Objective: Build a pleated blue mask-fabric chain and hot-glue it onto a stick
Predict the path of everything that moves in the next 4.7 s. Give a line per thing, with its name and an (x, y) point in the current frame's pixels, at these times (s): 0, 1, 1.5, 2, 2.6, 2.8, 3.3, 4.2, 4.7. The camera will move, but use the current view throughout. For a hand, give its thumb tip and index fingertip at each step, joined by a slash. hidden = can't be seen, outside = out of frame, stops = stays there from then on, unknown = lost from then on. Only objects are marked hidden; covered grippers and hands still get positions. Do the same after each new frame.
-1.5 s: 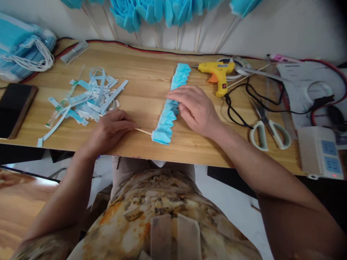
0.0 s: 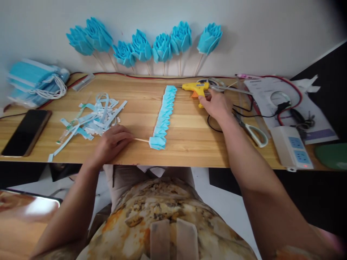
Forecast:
pleated blue fabric chain: (165, 116) (165, 116) (159, 122) (161, 124) (161, 121) (161, 121) (160, 121) (161, 118) (155, 124)
thin wooden stick: (140, 140) (141, 135) (132, 142) (132, 143) (131, 140) (132, 141) (134, 140) (137, 136) (131, 146)
left hand: (131, 137)/(135, 139) (131, 132)/(136, 135) (121, 139)/(127, 141) (122, 139)/(128, 141) (122, 139)/(126, 140) (122, 139)/(125, 141) (123, 137)/(127, 139) (128, 135)/(132, 136) (118, 146)/(125, 146)
right hand: (199, 96)/(204, 94) (199, 96)/(203, 98) (205, 90)/(201, 86) (177, 95)/(175, 100) (173, 97)/(172, 99) (173, 97)/(172, 99) (173, 96)/(172, 99) (173, 97)/(171, 99) (166, 100)/(165, 102)

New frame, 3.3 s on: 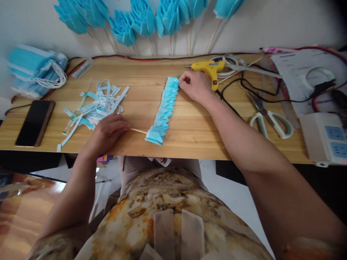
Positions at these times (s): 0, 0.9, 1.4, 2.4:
left hand: (127, 127)/(131, 129) (132, 125)/(136, 126) (122, 137)/(129, 137) (127, 136)/(135, 136)
right hand: (180, 80)/(179, 84) (180, 81)/(178, 84) (173, 85)/(171, 88) (170, 86)/(170, 90)

